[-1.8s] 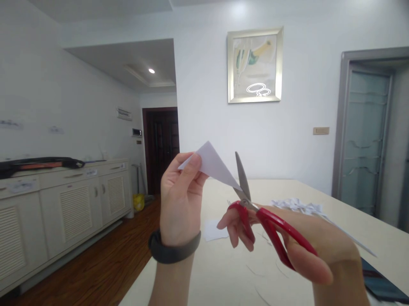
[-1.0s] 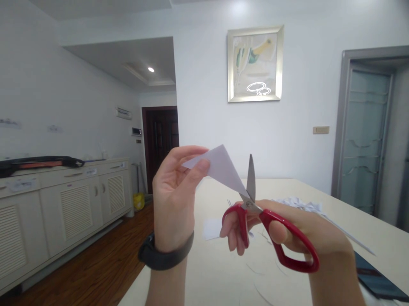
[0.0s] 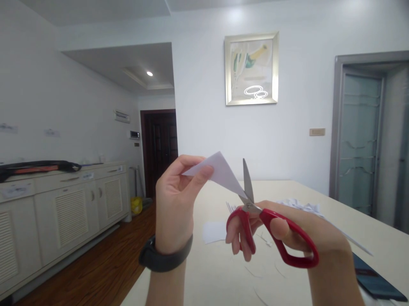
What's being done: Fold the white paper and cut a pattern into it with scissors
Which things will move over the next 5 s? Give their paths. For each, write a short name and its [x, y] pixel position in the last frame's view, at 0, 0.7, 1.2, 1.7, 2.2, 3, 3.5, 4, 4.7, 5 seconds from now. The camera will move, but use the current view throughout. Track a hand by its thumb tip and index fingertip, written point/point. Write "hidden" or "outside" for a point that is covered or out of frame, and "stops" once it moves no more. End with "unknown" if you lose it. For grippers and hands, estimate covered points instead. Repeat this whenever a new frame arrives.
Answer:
left hand: [211, 167]/[209, 167] [212, 168]/[210, 171] [215, 170]/[214, 178] [215, 172]/[214, 178] [216, 173]/[209, 164] [218, 168]/[221, 170] [217, 168]/[220, 169] [218, 169]/[220, 168] [218, 169]/[220, 166] [216, 167]/[216, 165]
right hand: [279, 227]/[241, 256] [281, 228]/[239, 253] [279, 228]/[236, 248] [283, 233]/[237, 257] [279, 228]/[238, 250] [282, 222]/[232, 246] [273, 220]/[230, 250] [270, 223]/[237, 251] [257, 218]/[238, 252] [259, 213]/[245, 262]

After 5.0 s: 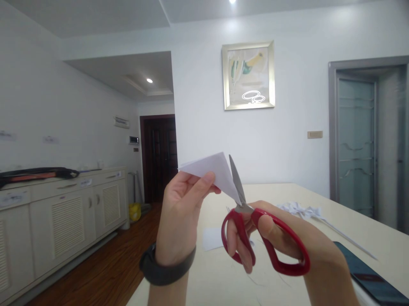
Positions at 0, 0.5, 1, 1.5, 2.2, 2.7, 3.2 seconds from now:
folded white paper triangle: [219, 169] [220, 172] [220, 173] [221, 174] [223, 178] stops
left hand: [213, 173]/[214, 170] [215, 174]/[214, 172] [215, 175]/[215, 173] [216, 175]/[217, 172] [218, 179]/[219, 175] stops
right hand: [256, 218]/[244, 270] [258, 216]/[243, 274] [259, 217]/[242, 279] [260, 212]/[235, 268] [256, 225]/[234, 267] [257, 218]/[237, 267] [262, 215]/[243, 264]

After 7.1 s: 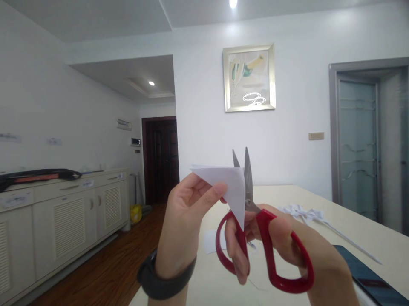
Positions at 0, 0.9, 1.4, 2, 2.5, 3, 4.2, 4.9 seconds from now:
folded white paper triangle: [230, 184] [237, 185] [245, 193] [249, 192] [247, 196] [244, 189] [208, 169] [211, 168]
red-handled scissors: hidden [279, 180] [278, 181] [280, 182] [272, 187] [274, 187] [268, 219] [269, 225]
left hand: [222, 183]/[224, 175] [232, 192]/[236, 193] [234, 196]/[242, 193] [231, 195]/[233, 196] [222, 190]/[234, 193] [235, 188]/[234, 165] [215, 177]/[214, 172] [218, 176]/[217, 175]

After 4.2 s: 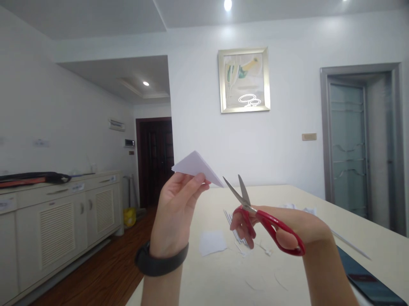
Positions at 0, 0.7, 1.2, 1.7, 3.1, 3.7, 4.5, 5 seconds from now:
folded white paper triangle: [196, 167] [199, 165] [207, 168] [211, 171] [207, 169] [207, 168] [207, 169] [210, 170]
left hand: [204, 174]/[203, 170] [206, 173]/[205, 172] [213, 178]/[212, 179] [216, 181]/[214, 175] [213, 177]/[212, 173] [213, 177]/[210, 172] [214, 178]/[211, 171] [215, 179]/[213, 172]
right hand: [284, 244]/[241, 238] [279, 252]/[240, 244] [275, 254]/[232, 248] [276, 241]/[228, 244] [299, 249]/[233, 252] [292, 243]/[247, 258] [292, 243]/[240, 254] [287, 242]/[235, 254]

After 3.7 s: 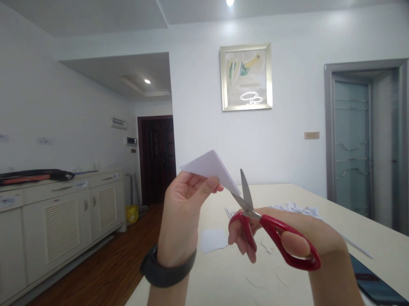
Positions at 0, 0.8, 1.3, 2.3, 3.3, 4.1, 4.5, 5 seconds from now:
right hand: [303, 245]/[252, 258] [303, 245]/[245, 254] [298, 244]/[240, 253] [300, 240]/[244, 256] [303, 240]/[255, 266] [306, 242]/[251, 258] [304, 238]/[250, 255] [301, 237]/[243, 256]

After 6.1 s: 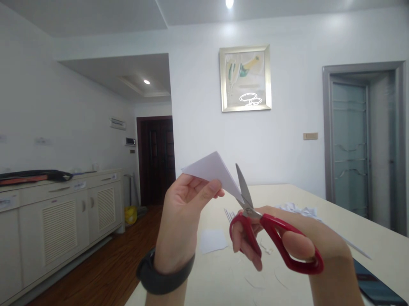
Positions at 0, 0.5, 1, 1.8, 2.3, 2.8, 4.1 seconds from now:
right hand: [303, 247]/[248, 261] [301, 242]/[243, 252] [300, 248]/[238, 255] [301, 245]/[251, 256] [306, 266]/[247, 259] [309, 254]/[244, 260] [311, 243]/[243, 264]

